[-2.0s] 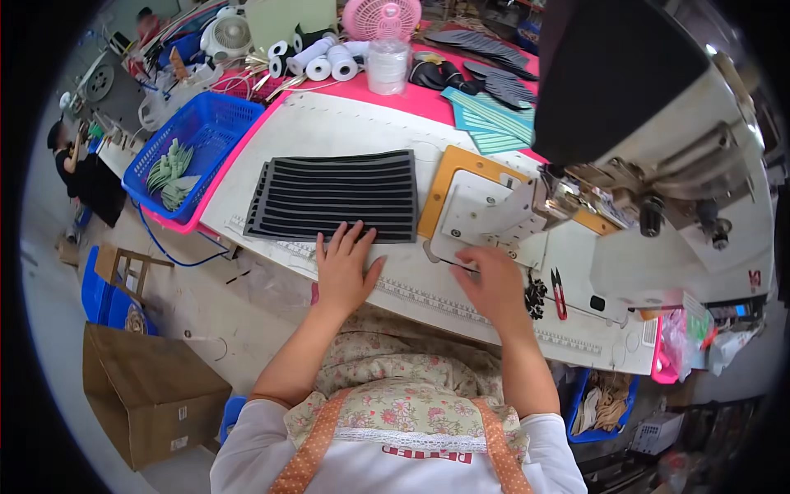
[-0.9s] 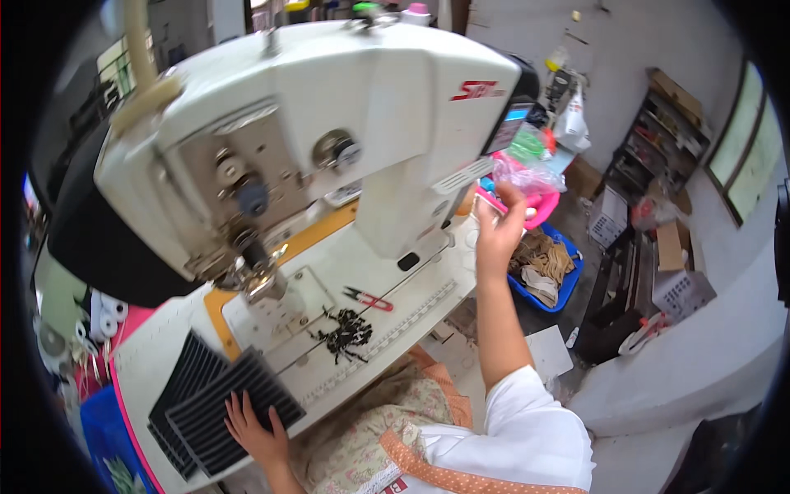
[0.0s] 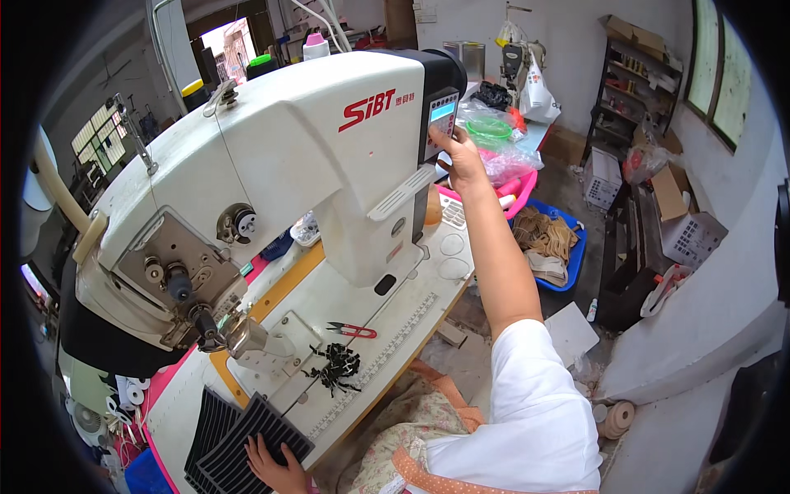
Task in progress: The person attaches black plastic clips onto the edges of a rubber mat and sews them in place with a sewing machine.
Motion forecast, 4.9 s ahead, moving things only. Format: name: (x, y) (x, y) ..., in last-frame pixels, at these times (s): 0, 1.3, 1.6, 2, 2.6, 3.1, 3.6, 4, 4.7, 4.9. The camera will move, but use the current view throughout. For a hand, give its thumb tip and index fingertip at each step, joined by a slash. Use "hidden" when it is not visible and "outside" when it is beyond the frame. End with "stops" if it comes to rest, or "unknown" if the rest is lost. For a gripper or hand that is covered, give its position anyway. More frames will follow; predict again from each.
black and grey striped rubber mat: (254, 452) (251, 453) (252, 455) (250, 447) (255, 458) (279, 456) (292, 455) stops
left hand: (281, 444)/(259, 435) (281, 453)/(256, 440) (278, 453)/(256, 440) (284, 447)/(258, 433) (260, 412)/(248, 400) (285, 409)/(281, 404) (285, 433)/(267, 420) (303, 423)/(290, 413) (292, 416)/(288, 418) (292, 417)/(289, 417)
right hand: (431, 131)/(437, 127) (451, 111)/(438, 123) (461, 114)/(447, 125) (422, 234)/(418, 232) (301, 405)/(298, 398) (325, 366)/(324, 361) (314, 388)/(316, 381) (326, 386)/(326, 381) (303, 415)/(298, 412) (305, 412)/(302, 408)

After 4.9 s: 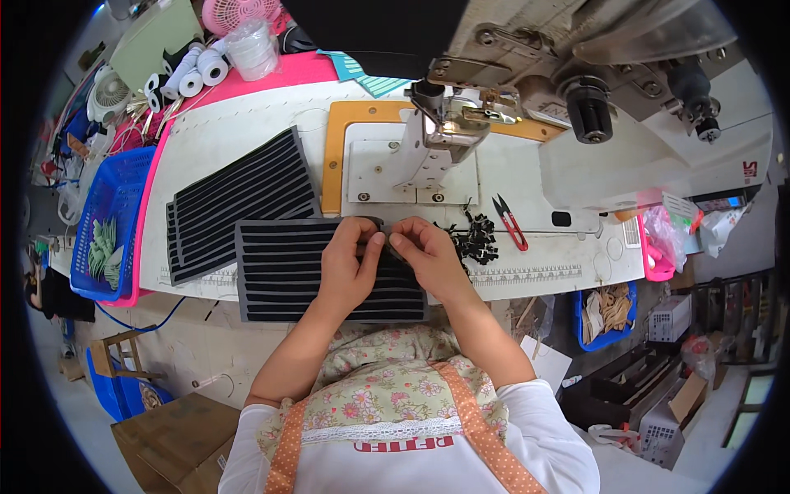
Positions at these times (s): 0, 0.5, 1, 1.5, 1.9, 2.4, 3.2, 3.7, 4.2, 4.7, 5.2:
black and grey striped rubber mat: (331, 269) (322, 268) (318, 270) (320, 272) (319, 272) (311, 268) (310, 268) (309, 264) stops
left hand: (379, 237)/(374, 234) (376, 250)/(369, 253) (373, 247)/(368, 255) (373, 245)/(370, 260) (368, 242)/(367, 259) (368, 242)/(365, 260) (368, 242)/(366, 255) (368, 252)/(367, 265) (367, 249)/(366, 264) (370, 247)/(365, 260) (364, 244)/(361, 259)
right hand: (394, 240)/(393, 234) (399, 255)/(397, 257) (385, 248)/(381, 254) (385, 249)/(384, 257) (381, 254)/(381, 260) (384, 246)/(381, 250) (389, 254)/(383, 254) (385, 250)/(383, 246) (384, 250)/(381, 252) stops

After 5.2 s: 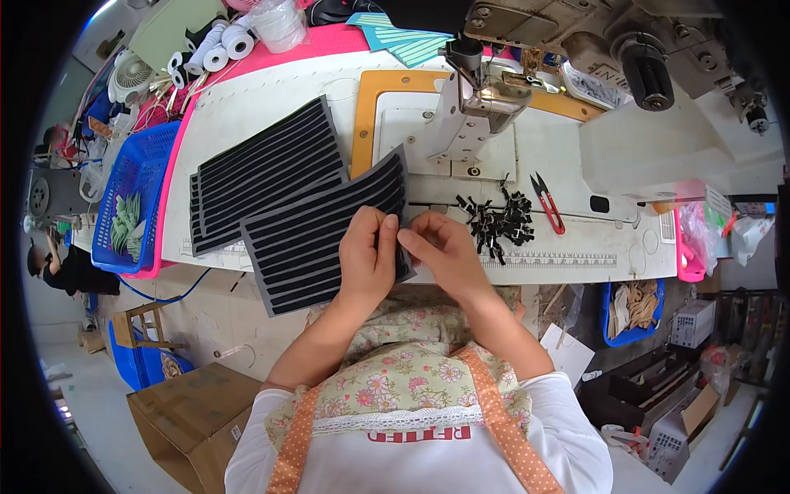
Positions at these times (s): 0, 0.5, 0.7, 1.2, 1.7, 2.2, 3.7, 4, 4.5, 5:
left hand: (393, 222)/(389, 237) (395, 231)/(395, 237) (393, 231)/(392, 232) (394, 231)/(395, 238) (398, 236)/(398, 252) (391, 233)/(395, 250) (395, 242)/(393, 237) (396, 208)/(392, 185) (461, 231)/(472, 204) (456, 239)/(458, 226)
right hand: (412, 233)/(409, 237) (410, 233)/(407, 231) (417, 242)/(416, 242) (416, 242)/(411, 245) (414, 246)/(411, 244) (417, 242)/(410, 240) (470, 219)/(474, 194) (483, 213)/(487, 200) (489, 217)/(487, 209) (472, 238)/(477, 217)

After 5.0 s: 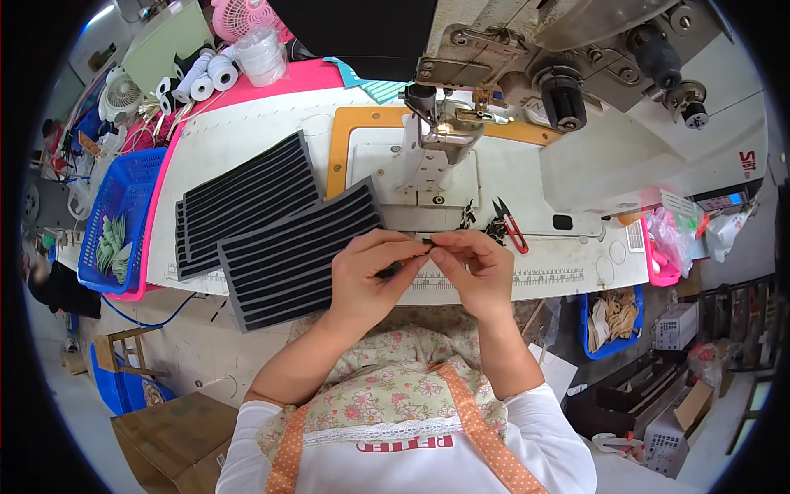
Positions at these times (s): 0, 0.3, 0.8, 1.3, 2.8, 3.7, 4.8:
black and grey striped rubber mat: (306, 259) (306, 259) (306, 259) (306, 259) (312, 269) (319, 277) (325, 279)
small black plastic clip: (428, 245) (419, 256) (420, 267) (403, 256) hidden (410, 253) (409, 250)
left hand: (421, 261)/(422, 249) (410, 268)/(411, 255) (411, 277)/(413, 260) (401, 270)/(401, 252) (353, 216)/(356, 193) (381, 258)/(396, 248) (384, 256)/(395, 224)
right hand: (436, 260)/(440, 241) (432, 267)/(433, 250) (425, 281)/(428, 261) (487, 186)/(486, 170) (428, 231)/(426, 229) (418, 257)/(415, 250) (413, 251)/(413, 245)

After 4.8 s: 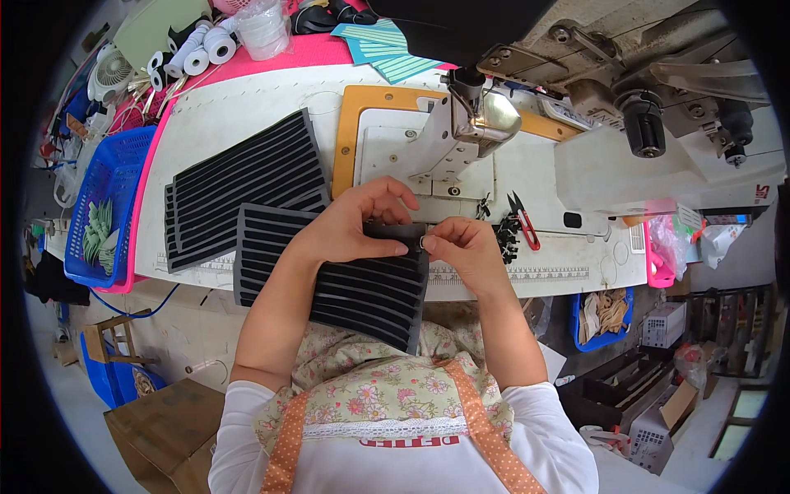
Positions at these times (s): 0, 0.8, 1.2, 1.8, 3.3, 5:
black and grey striped rubber mat: (333, 274) (338, 272) (337, 271) (341, 273) (377, 170) (384, 164)
small black plastic clip: (422, 243) (431, 239) (435, 235) (447, 234) (473, 118) hidden
left hand: (397, 249)/(411, 217) (409, 248)/(432, 205) (407, 244)/(432, 204) (408, 241)/(421, 217) (449, 118)/(452, 103) (452, 113)/(449, 87)
right hand: (427, 245)/(427, 238) (434, 244)/(434, 237) (441, 246)/(444, 225) (436, 248)/(443, 221) (506, 132)/(506, 113) (491, 153)/(488, 113)

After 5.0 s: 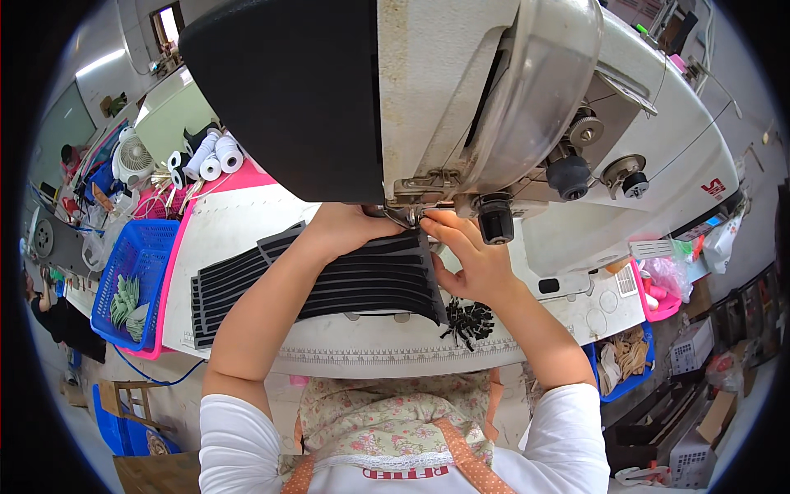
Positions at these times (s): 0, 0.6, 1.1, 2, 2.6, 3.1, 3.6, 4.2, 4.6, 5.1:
black and grey striped rubber mat: (353, 273) (349, 268) (348, 265) (347, 260) (342, 264) (356, 312) (410, 317) (439, 313) (446, 319) (461, 334)
left hand: (401, 227)/(400, 205) (398, 228)/(399, 204) (397, 230)/(396, 204) (396, 225)/(396, 196) (384, 238)/(382, 220) (388, 246)/(392, 246) (402, 253)/(411, 261) (403, 245)/(413, 266) stops

